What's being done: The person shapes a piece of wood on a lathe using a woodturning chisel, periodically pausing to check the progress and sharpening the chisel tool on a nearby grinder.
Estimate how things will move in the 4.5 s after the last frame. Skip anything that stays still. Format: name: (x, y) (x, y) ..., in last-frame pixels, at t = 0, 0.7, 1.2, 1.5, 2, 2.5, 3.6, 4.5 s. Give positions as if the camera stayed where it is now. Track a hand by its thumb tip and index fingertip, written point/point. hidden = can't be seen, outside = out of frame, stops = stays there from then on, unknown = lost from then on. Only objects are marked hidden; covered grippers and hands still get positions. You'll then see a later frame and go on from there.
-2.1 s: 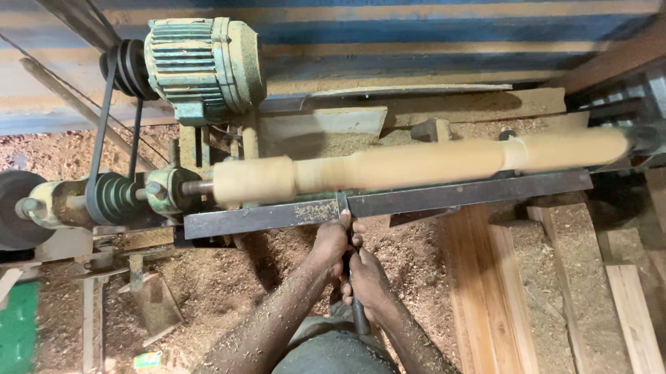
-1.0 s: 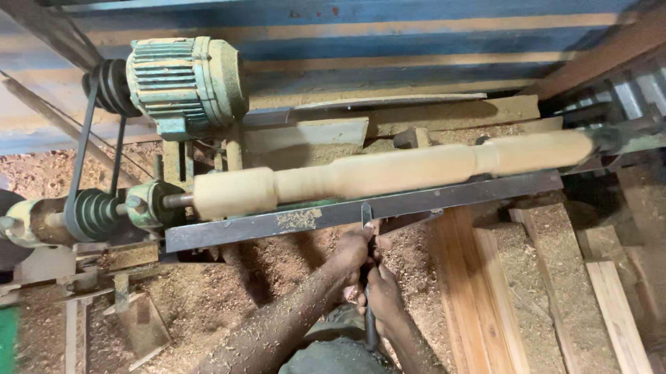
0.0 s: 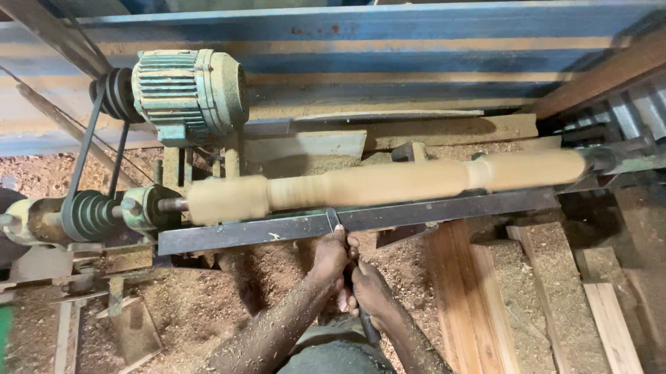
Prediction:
woodturning chisel with dark handle: (351, 277) (364, 275) (363, 275) (359, 274) (357, 274) (360, 277) (352, 274) (360, 274)
left hand: (340, 229)/(353, 240) (356, 228)/(369, 241) (349, 227)/(362, 237) (343, 227)/(355, 238) (347, 229)/(358, 237) (356, 226)/(368, 241) (339, 226)/(351, 240) (355, 224)/(367, 241)
right hand: (354, 262)/(344, 279) (367, 264)/(359, 274) (363, 256)/(355, 272) (354, 258)/(349, 273) (358, 263)/(350, 277) (364, 264)/(353, 276) (352, 260)/(343, 273) (362, 258)/(352, 275)

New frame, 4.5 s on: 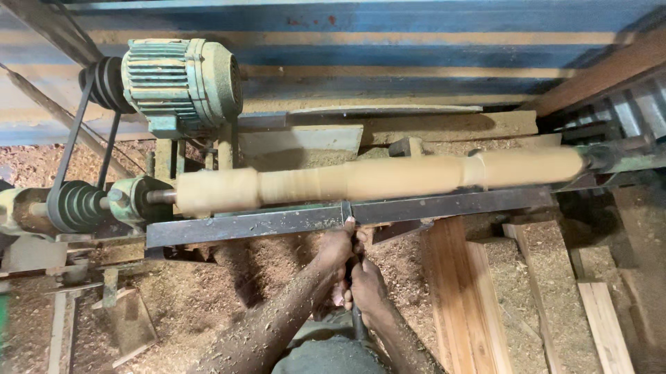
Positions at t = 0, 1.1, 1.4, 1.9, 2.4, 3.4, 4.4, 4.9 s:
woodturning chisel with dark handle: (353, 271) (346, 271) (343, 271) (351, 273) (352, 270) (352, 265) (357, 256) (340, 267)
left hand: (349, 220)/(361, 237) (338, 223)/(348, 234) (331, 222)/(343, 233) (352, 227)/(362, 241) (350, 222)/(361, 234) (342, 218)/(356, 234) (332, 216)/(355, 226) (330, 217)/(344, 231)
right hand: (354, 255)/(344, 271) (346, 255)/(337, 267) (343, 257)/(335, 270) (353, 267)/(340, 277) (355, 255)/(343, 270) (353, 251)/(343, 265) (353, 240)/(349, 256) (340, 249)/(329, 264)

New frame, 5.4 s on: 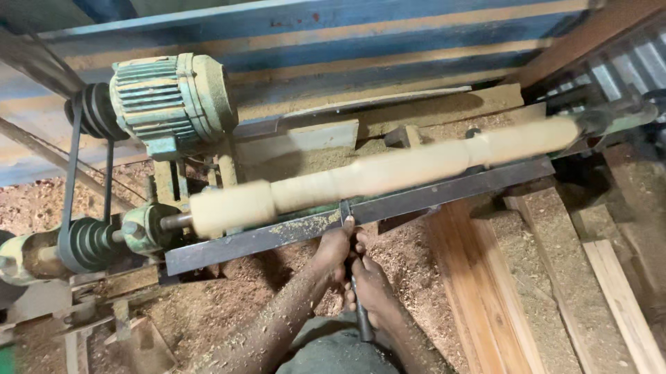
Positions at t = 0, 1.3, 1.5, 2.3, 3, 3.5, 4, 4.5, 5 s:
woodturning chisel with dark handle: (354, 269) (406, 259) (403, 257) (405, 263) (403, 259) (395, 261) (405, 262) (406, 262) (399, 260)
left hand: (349, 222)/(362, 232) (386, 215)/(402, 226) (384, 215)/(398, 225) (388, 219)/(402, 228) (386, 218)/(399, 225) (376, 218)/(389, 226) (398, 219)/(408, 227) (391, 214)/(404, 226) (381, 217)/(394, 222)
right hand: (356, 259)/(343, 272) (406, 250)/(398, 262) (401, 244)/(395, 262) (404, 248)/(393, 262) (402, 248)/(396, 261) (394, 248)/(385, 259) (408, 250)/(398, 266) (404, 247)/(397, 263) (397, 246)/(390, 261)

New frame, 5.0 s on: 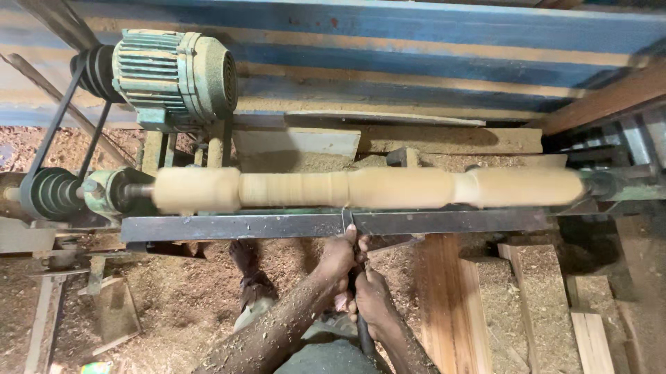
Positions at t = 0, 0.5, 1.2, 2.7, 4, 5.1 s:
left hand: (351, 232)/(362, 240) (341, 228)/(352, 242) (364, 232)/(376, 245) (351, 231)/(362, 243) (360, 230)/(371, 245) (352, 229)/(372, 241)

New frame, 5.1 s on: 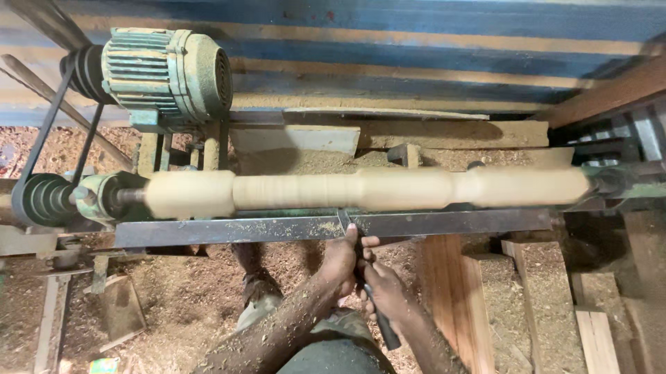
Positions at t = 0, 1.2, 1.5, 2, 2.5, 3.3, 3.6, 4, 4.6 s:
woodturning chisel with dark handle: (364, 277) (350, 277) (337, 281) (362, 275) (358, 280) (346, 280) (364, 277) (389, 291) (391, 278)
left hand: (350, 230)/(370, 242) (338, 222)/(355, 236) (335, 226)/(345, 244) (344, 225)/(363, 235) (354, 229)/(370, 243) (347, 227)/(364, 249) (353, 226)/(373, 242) (386, 237)/(396, 249) (384, 228)/(396, 246)
right hand: (366, 263)/(355, 276) (351, 260)/(340, 264) (333, 267)/(325, 277) (364, 259)/(353, 264) (360, 267)/(348, 276) (349, 267)/(338, 271) (366, 262)/(355, 265) (393, 273)/(379, 283) (397, 262)/(383, 276)

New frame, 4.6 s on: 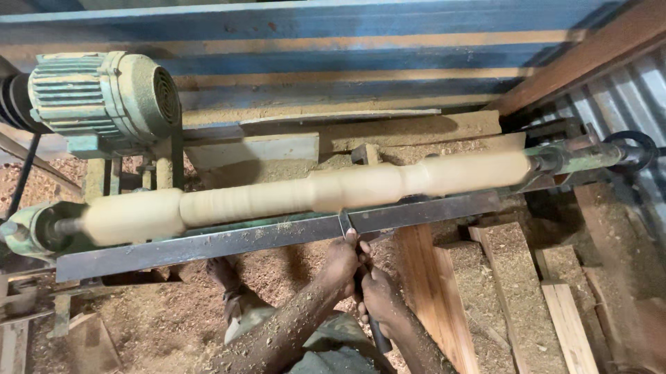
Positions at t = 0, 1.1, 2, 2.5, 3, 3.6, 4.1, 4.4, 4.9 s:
woodturning chisel with dark handle: (361, 280) (353, 281) (361, 286) (352, 284) (348, 285) (359, 286) (359, 283) (355, 281) (350, 283)
left hand: (350, 231)/(364, 247) (337, 234)/(348, 242) (351, 235)/(365, 247) (341, 234)/(354, 243) (331, 235)/(344, 248) (353, 236)/(367, 245) (350, 234)/(362, 244) (345, 233)/(357, 244) (335, 232)/(349, 246)
right hand: (365, 263)/(353, 279) (353, 265)/(344, 276) (360, 271)/(350, 286) (352, 269)/(342, 282) (347, 265)/(337, 282) (359, 276)/(350, 290) (357, 273)/(350, 280) (354, 268)/(347, 285) (350, 267)/(341, 281)

